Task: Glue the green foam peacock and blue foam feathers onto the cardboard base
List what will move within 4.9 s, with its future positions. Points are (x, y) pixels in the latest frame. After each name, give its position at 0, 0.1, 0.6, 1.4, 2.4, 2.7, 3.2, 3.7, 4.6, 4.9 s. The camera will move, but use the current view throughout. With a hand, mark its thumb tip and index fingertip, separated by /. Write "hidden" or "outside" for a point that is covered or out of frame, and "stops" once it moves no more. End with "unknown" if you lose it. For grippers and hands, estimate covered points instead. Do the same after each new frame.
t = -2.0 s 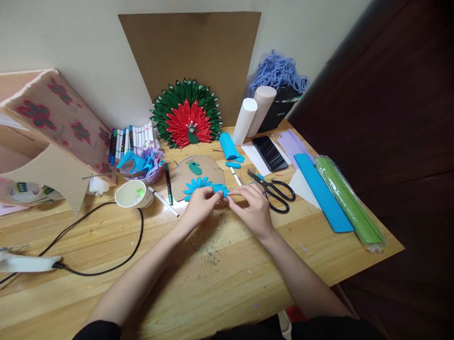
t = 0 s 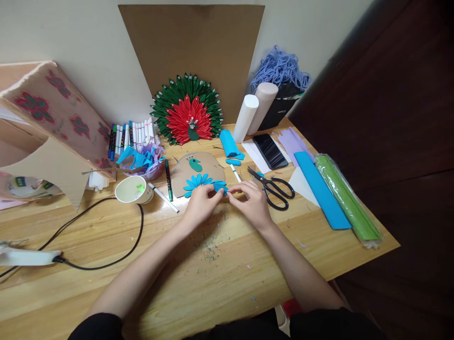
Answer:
left hand: (225, 190)/(224, 198) (225, 189)/(224, 198) (224, 188)/(223, 198) (223, 187)/(222, 199) (223, 188)/(224, 196) (225, 189)/(224, 198) (222, 186)/(220, 197) (221, 180)/(227, 193) (225, 187)/(228, 184) (229, 190)/(229, 185)
right hand: (231, 193)/(229, 194) (231, 192)/(229, 194) (230, 194)/(226, 194) (230, 195)/(227, 196) (232, 193)/(228, 192) (232, 193)/(230, 194) (231, 194)/(227, 192) (233, 192)/(230, 192) (233, 189)/(233, 187) (234, 189)/(234, 187)

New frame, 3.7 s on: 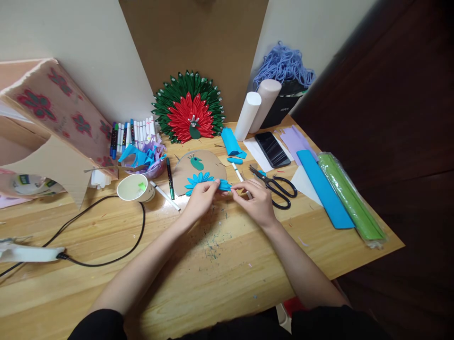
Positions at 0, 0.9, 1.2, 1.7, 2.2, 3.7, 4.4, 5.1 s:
left hand: (223, 178)/(229, 192) (227, 186)/(230, 183) (230, 188)/(231, 184) stops
right hand: (235, 191)/(232, 191) (235, 187)/(235, 186) (236, 187)/(236, 185) (236, 188)/(238, 184) (237, 187)/(238, 184) (238, 189)/(240, 185) (238, 187)/(237, 187) (239, 186)/(237, 187)

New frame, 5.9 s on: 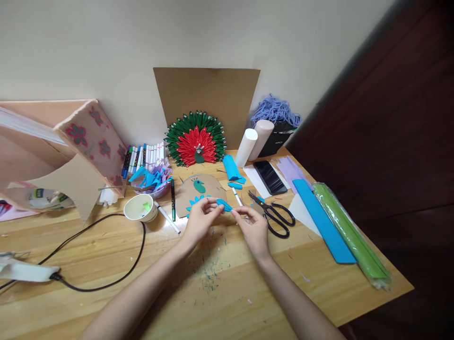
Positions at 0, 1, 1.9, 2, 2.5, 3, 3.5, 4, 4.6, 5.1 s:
left hand: (226, 206)/(220, 203) (223, 213)/(224, 214) (221, 211)/(222, 213) (223, 213)/(224, 214) (226, 211)/(227, 202) (224, 207)/(221, 211) (221, 202)/(220, 209) (221, 203)/(221, 210) (222, 202)/(222, 209) (220, 202)/(217, 211)
right hand: (234, 211)/(233, 211) (231, 215)/(229, 215) (241, 209)/(239, 210) (236, 210)/(233, 212) (231, 215)/(231, 214) (233, 210)/(231, 212) (227, 219)/(229, 212) (230, 216)/(229, 214) stops

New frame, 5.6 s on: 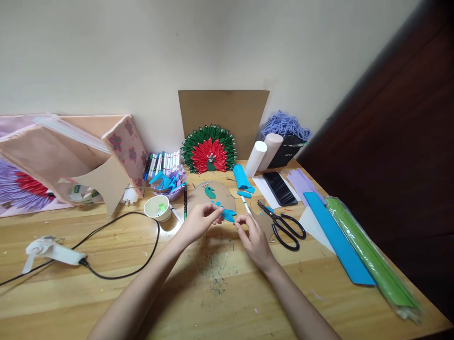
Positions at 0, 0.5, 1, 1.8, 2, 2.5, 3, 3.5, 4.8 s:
pleated blue feather piece: (228, 215) (163, 258) (43, 313) (21, 319) (22, 317) (8, 325) (12, 320) (13, 320) (18, 316)
white hot glue gun: (55, 251) (55, 251) (55, 251) (55, 251) (57, 258) (53, 256) (49, 297) (50, 298) (49, 293)
left hand: (225, 209)/(225, 216) (155, 258)/(161, 248) (27, 317)/(37, 308) (5, 327)/(22, 312) (13, 331)/(25, 312) outside/(7, 324) outside/(9, 322) outside/(10, 322) (1, 320)/(16, 316)
right hand: (238, 223)/(235, 224) (178, 255)/(177, 257) (103, 277)/(107, 274) (78, 269)/(83, 259) (65, 274)/(68, 257) (50, 275)/(59, 272) (53, 311)/(70, 311) (57, 309)/(74, 316) (57, 305)/(76, 309)

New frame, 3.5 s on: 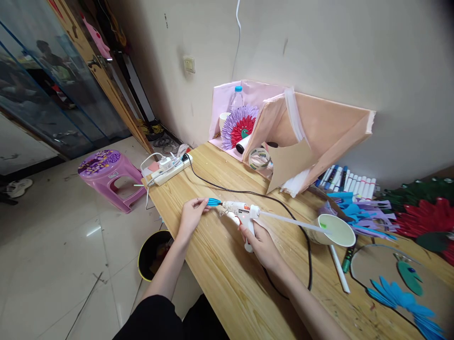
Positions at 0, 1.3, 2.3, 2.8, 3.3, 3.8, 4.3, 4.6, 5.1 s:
pleated blue feather piece: (214, 202) (214, 201) (213, 201) (214, 204) (287, 240) outside outside outside outside
white hot glue gun: (243, 214) (244, 212) (246, 210) (239, 182) (244, 180) stops
left hand: (210, 199)/(210, 200) (212, 198)/(211, 199) (211, 198)/(210, 199) (212, 201)/(211, 202) (286, 233)/(280, 234) outside outside outside outside
right hand: (242, 225)/(242, 237) (243, 222)/(243, 234) (244, 219)/(244, 230) (236, 188)/(235, 190) (333, 268)/(325, 257) unknown

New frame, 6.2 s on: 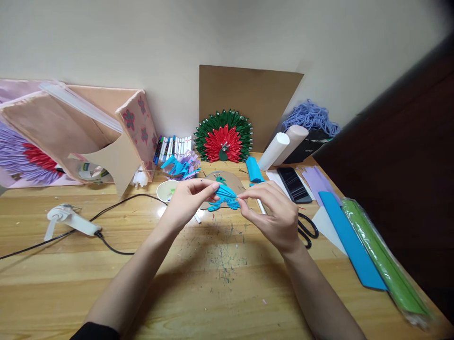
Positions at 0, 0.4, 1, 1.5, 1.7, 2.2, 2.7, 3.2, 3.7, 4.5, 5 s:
pleated blue feather piece: (226, 192) (227, 192) (225, 192) (229, 198) (226, 192) (214, 181) (207, 185) (216, 200) (227, 215) (255, 193) (245, 193)
left hand: (221, 185)/(223, 187) (221, 184)/(223, 188) (218, 183)/(220, 179) (218, 198)/(223, 195) (216, 191)/(217, 194) (206, 176)/(206, 181) (202, 178)/(202, 185) (214, 190)/(211, 200) (224, 203)/(222, 211) (224, 200)/(222, 203) (236, 199)/(236, 199)
right hand: (244, 201)/(239, 200) (245, 202)/(241, 201) (244, 199)/(244, 201) (239, 198)/(240, 199) (237, 198)/(235, 201) (258, 179)/(258, 179) (325, 163)/(332, 157) (293, 169)/(295, 160) (239, 197)/(234, 194) (255, 187)/(256, 185) (248, 190)/(250, 188)

